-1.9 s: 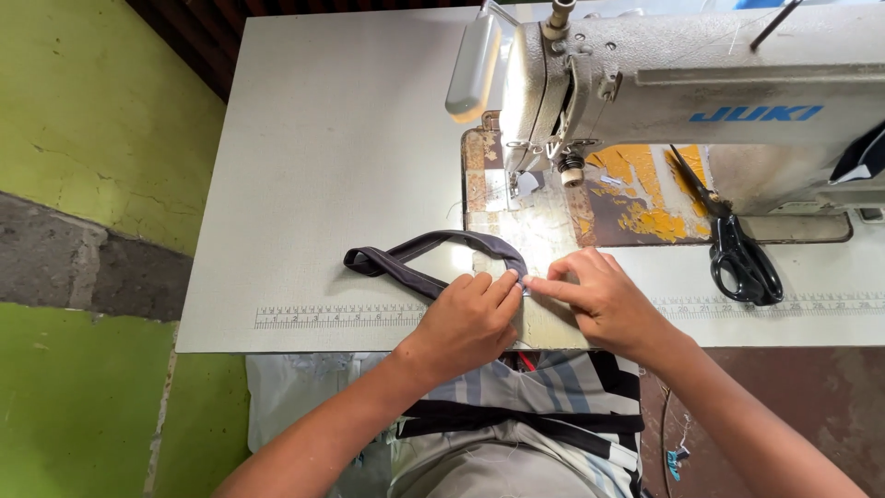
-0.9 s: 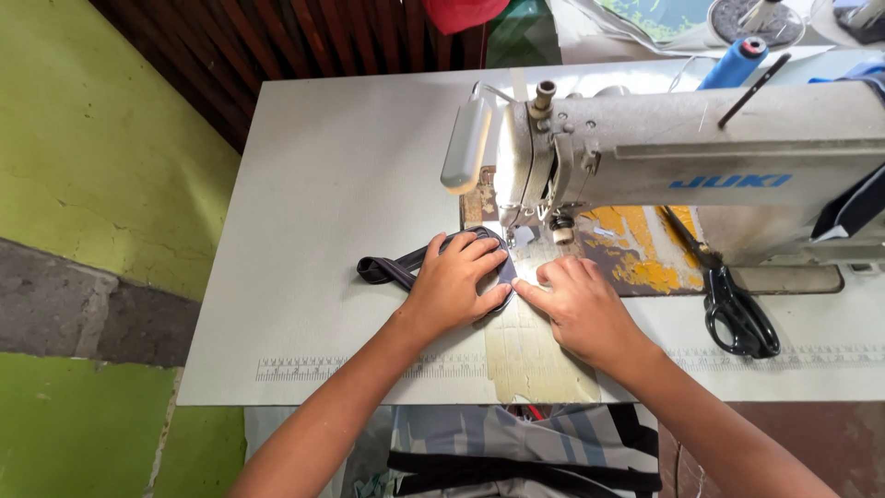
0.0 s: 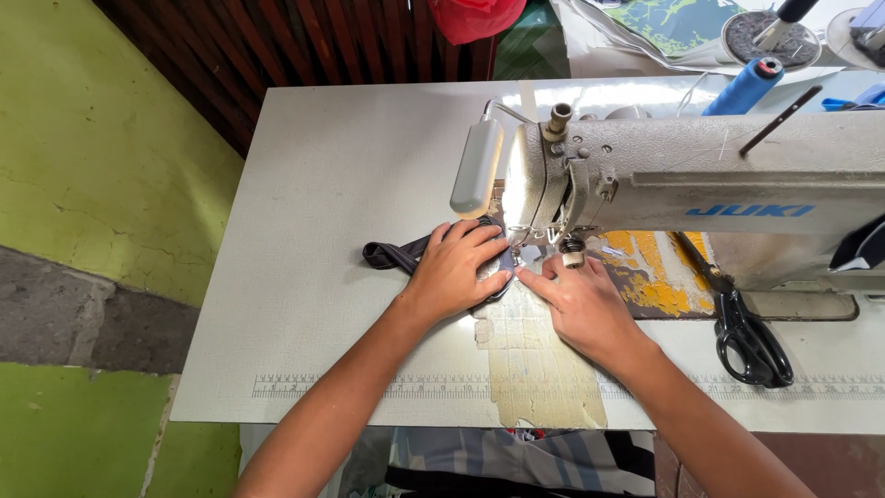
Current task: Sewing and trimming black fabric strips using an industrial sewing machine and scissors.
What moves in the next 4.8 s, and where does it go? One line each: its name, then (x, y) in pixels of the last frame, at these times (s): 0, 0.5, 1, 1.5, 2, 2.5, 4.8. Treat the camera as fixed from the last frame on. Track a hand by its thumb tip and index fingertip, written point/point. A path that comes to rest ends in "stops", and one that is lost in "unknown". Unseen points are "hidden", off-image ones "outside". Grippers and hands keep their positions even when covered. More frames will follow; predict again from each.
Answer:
left hand: (506, 274)/(506, 245) (505, 275)/(507, 248) (511, 277)/(505, 275) (508, 268)/(505, 263) (509, 268)/(510, 263) stops
right hand: (553, 289)/(520, 271) (554, 290)/(522, 273) (555, 289)/(523, 273) (564, 288)/(532, 273) (721, 300)/(705, 303) (837, 300)/(820, 303) unknown

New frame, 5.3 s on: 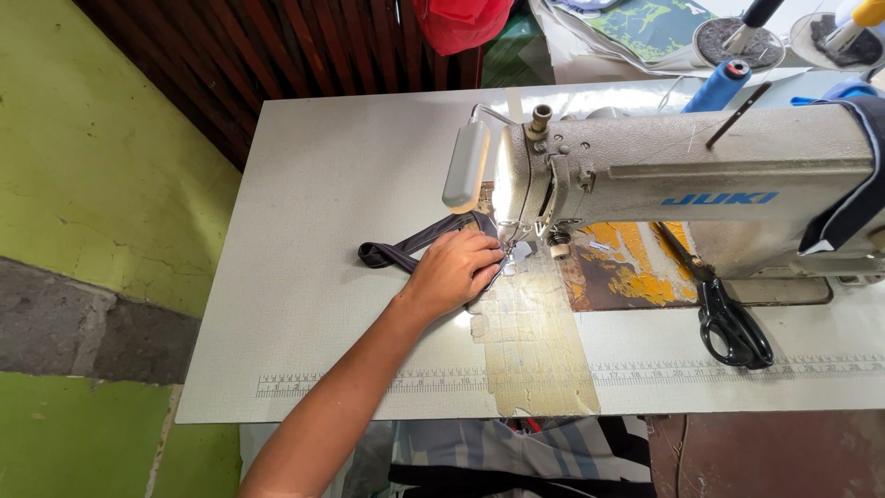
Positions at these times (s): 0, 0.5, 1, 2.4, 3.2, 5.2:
black fabric strip loop: (433, 243) (430, 247) (445, 255) (458, 283) (455, 283) (455, 267)
left hand: (497, 266)/(502, 261) (488, 272)/(482, 278) (453, 314)/(453, 311) (506, 287)/(505, 267) (500, 286)/(503, 266) (501, 266)/(503, 240)

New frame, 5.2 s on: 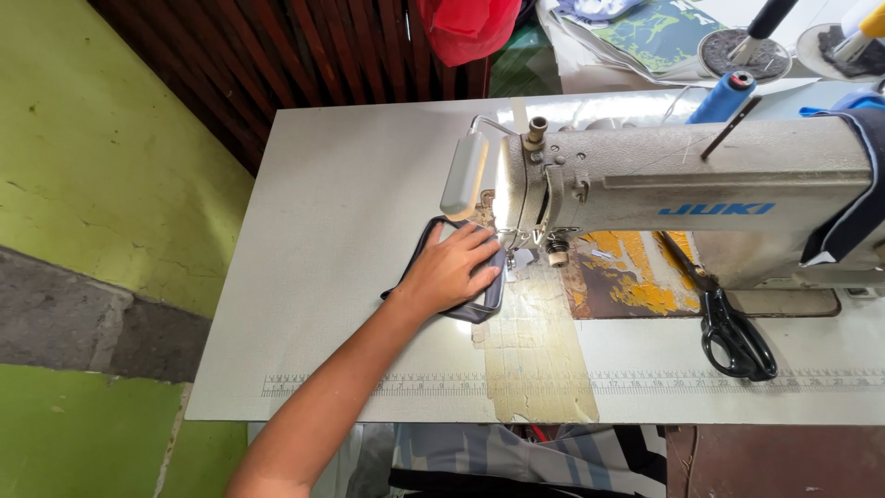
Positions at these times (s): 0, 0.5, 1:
black fabric strip loop: (451, 270) (404, 250) (391, 319)
left hand: (495, 269)/(498, 244) (441, 245)/(440, 222) (439, 324)/(443, 293)

